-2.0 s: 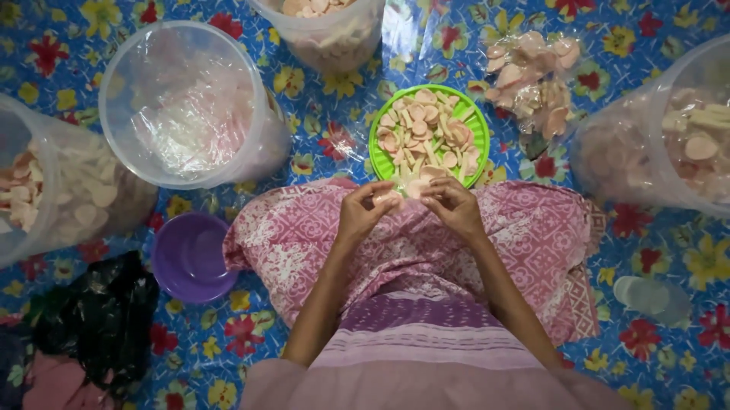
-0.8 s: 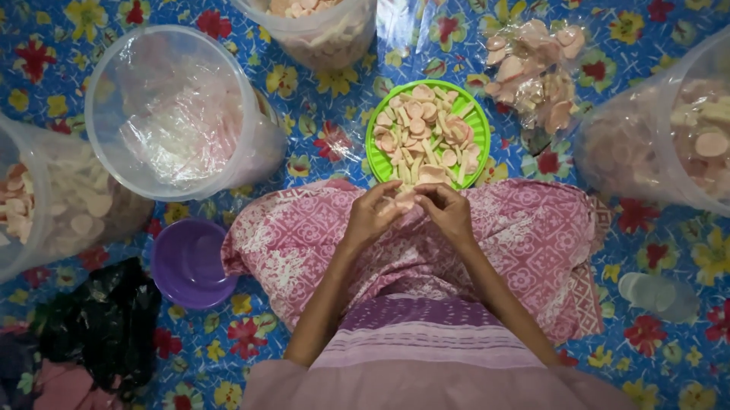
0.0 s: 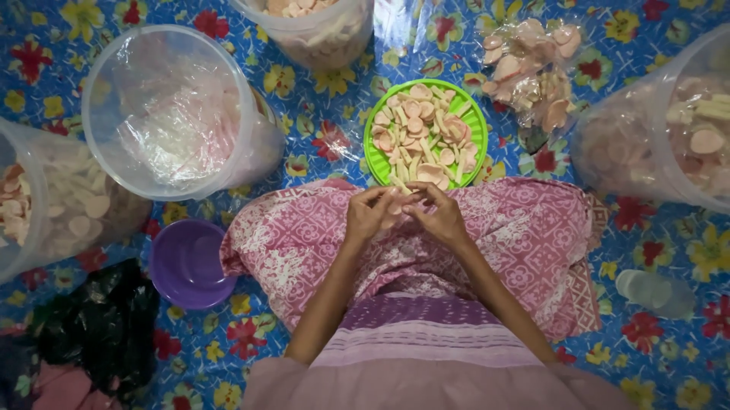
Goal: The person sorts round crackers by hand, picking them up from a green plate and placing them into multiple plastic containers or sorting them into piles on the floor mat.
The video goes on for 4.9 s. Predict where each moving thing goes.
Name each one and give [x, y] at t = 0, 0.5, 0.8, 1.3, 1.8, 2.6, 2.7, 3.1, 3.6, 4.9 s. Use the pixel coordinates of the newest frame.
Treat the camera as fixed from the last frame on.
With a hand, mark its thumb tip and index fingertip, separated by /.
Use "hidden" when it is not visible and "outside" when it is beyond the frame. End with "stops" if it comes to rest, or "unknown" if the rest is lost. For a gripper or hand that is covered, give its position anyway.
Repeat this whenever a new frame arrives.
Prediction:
small clear plastic bag of crackers: [399, 204] [398, 208] [399, 211] [397, 213] [399, 214] [545, 96] [551, 104] stops
small clear plastic bag: [333, 143] [333, 143] [333, 143] [333, 143] [333, 143] [333, 143] [333, 143] [338, 142] [342, 152] [391, 197]
left hand: [395, 194]/[395, 191] [398, 195]/[398, 192] [397, 201]/[396, 196] [397, 200]/[396, 200] [392, 194]/[393, 201] [341, 162]/[329, 148] [347, 162]/[331, 147] [341, 160]/[331, 154] [347, 166]/[344, 163] [374, 188]/[372, 170]
right hand: [406, 211]/[410, 188] [403, 210]/[406, 199] [408, 206]/[411, 198] [405, 210]/[408, 203] [410, 209]/[413, 204] [519, 116]/[529, 104] [497, 141]/[501, 127] [430, 186]/[426, 171] [416, 195]/[415, 182] [411, 195]/[410, 192]

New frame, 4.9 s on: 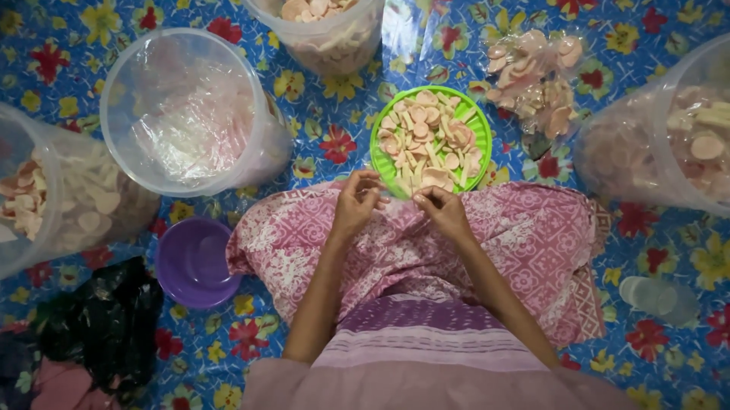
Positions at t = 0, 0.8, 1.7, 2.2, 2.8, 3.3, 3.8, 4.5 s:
small clear plastic bag: [396, 203] [392, 194] [403, 205] [401, 200] [394, 188] [391, 178] [408, 183] [404, 193]
round pink cracker: hidden hidden hidden hidden [458, 131] [453, 135] [436, 172] [406, 191]
left hand: [379, 193]/[377, 175] [346, 178]/[338, 164] [400, 209]/[393, 210] [384, 199]/[387, 184] [390, 200]/[386, 188] [386, 192]/[382, 180] [402, 184]/[398, 171] [405, 200]/[400, 182]
right hand: [415, 201]/[415, 198] [415, 202]/[413, 199] [413, 208]/[407, 208] [426, 213]/[417, 207] [443, 164]/[440, 157] [453, 145]/[455, 138] [441, 173]/[443, 165] [419, 191]/[418, 183]

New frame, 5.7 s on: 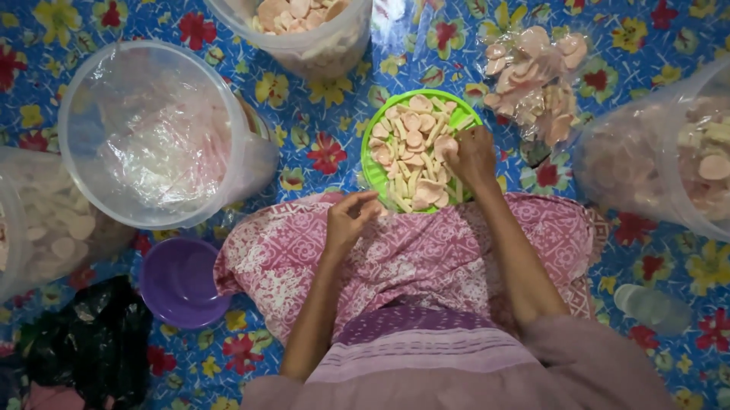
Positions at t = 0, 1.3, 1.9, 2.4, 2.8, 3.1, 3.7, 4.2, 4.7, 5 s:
small clear plastic bag: [381, 211] [393, 208] [394, 209] [396, 211] [393, 219] [391, 223] [383, 216] [390, 222] [387, 226] [390, 228]
round pink cracker: [447, 147] [409, 204] [396, 212] [394, 214] [392, 226] [389, 230] [381, 223] hidden hidden hidden
left hand: [381, 210]/[376, 193] [385, 216]/[377, 198] [390, 222]/[377, 195] [395, 216]/[387, 195] [383, 205]/[385, 202] [381, 207]/[383, 206] [371, 203]/[372, 203] [381, 209]/[379, 201] [376, 220]/[373, 218] [380, 231]/[376, 216]
right hand: [448, 150]/[458, 135] [412, 200]/[416, 187] [406, 209]/[408, 190] [407, 204]/[405, 195] [401, 212]/[399, 199] [401, 216]/[403, 207] [399, 215]/[403, 195] [403, 213]/[407, 211] [403, 214]/[402, 211] [407, 210]/[406, 205]

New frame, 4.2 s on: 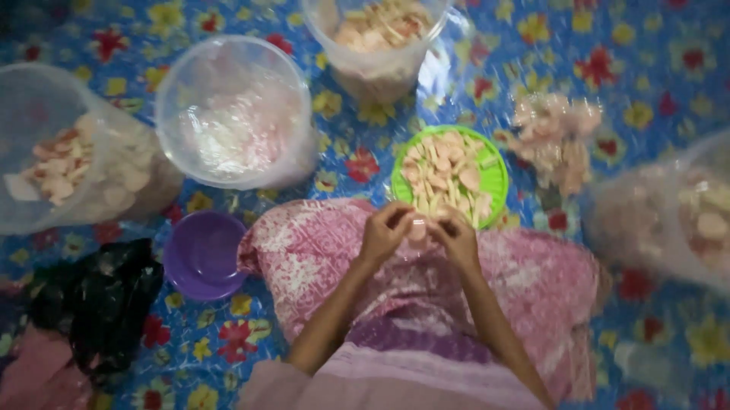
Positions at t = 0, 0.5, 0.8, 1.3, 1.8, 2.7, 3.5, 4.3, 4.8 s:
small clear plastic bag: [417, 231] [415, 235] [417, 237] [413, 242] [415, 247] [414, 251] [413, 259] [431, 257] [589, 166]
left hand: [414, 216]/[413, 208] [408, 225]/[405, 222] [409, 235]/[408, 221] [408, 240]/[406, 229] [406, 244]/[404, 240] [402, 244]/[406, 241] [407, 251]/[407, 243] [415, 252]/[414, 243] [391, 223]/[390, 215]
right hand: [430, 227]/[434, 227] [429, 229]/[428, 227] [433, 226]/[433, 222] [431, 230]/[429, 228] [431, 233]/[428, 233] [429, 233]/[427, 232] [422, 250]/[419, 245] [446, 251]/[449, 247] [593, 171]/[604, 162]

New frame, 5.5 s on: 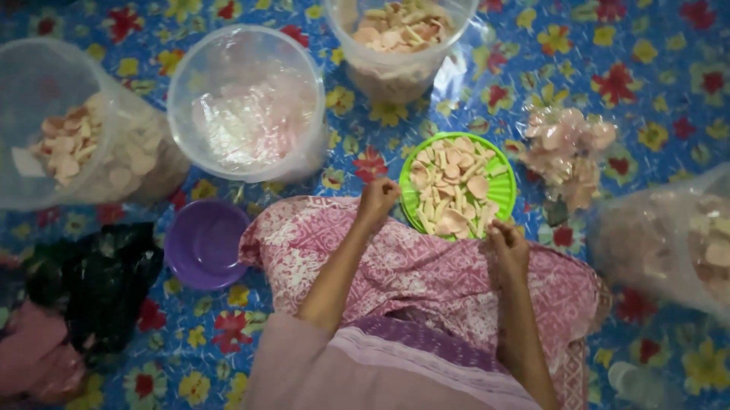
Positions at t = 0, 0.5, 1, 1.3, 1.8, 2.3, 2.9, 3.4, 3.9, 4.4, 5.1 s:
small clear plastic bag: [401, 194] [428, 210] [436, 208] [434, 212] [430, 219] [425, 225] [433, 232] [435, 231] [439, 237] [436, 239] [430, 222]
left hand: [401, 195]/[400, 193] [417, 220]/[415, 214] [421, 210]/[421, 209] [425, 218]/[410, 192] [410, 214]/[402, 190] [413, 211]/[411, 207] [428, 227]/[427, 222] [433, 235]/[430, 234] [439, 243]/[432, 242] [424, 230]/[428, 223] [425, 225]/[423, 210]
right hand: [492, 231]/[494, 223] [440, 226]/[438, 221] [441, 224]/[440, 221] [439, 233]/[438, 234] [443, 239]/[442, 240] [444, 242]/[443, 242] [439, 240]/[441, 238] [437, 246]/[442, 243] [447, 250]/[438, 246] [450, 255]/[443, 246] [480, 202]/[479, 191]

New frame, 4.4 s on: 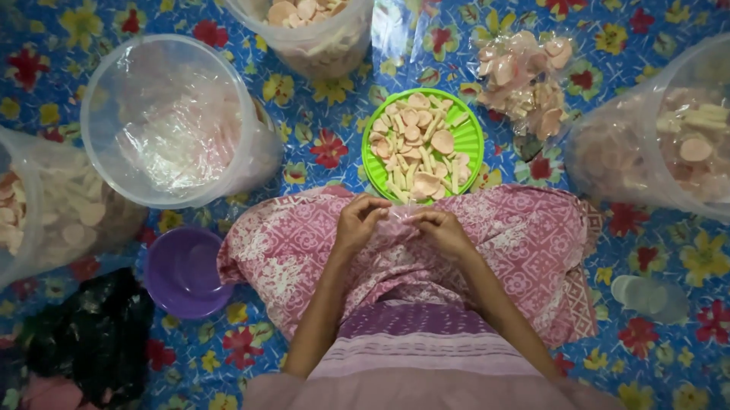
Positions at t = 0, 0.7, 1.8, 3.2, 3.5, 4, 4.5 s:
small clear plastic bag: [400, 219] [389, 203] [395, 202] [371, 189] [372, 191] [394, 199] [399, 207]
small bunch of crackers: hidden [444, 161] [405, 197] [357, 195] [357, 197] hidden hidden
small bunch of pale cracker pieces: hidden hidden hidden [415, 120] [422, 148] [403, 193] [401, 204]
left hand: [386, 212]/[388, 204] [385, 208]/[380, 193] [391, 208]/[384, 190] [369, 200]/[364, 183] [370, 200]/[364, 183] [389, 205]/[383, 186] [397, 214]/[389, 193]
right hand: [419, 230]/[409, 223] [436, 168]/[432, 157] [409, 195]/[413, 188] [414, 132]/[411, 114] [416, 150]/[421, 139] [412, 186]/[417, 184] [405, 200]/[412, 193]

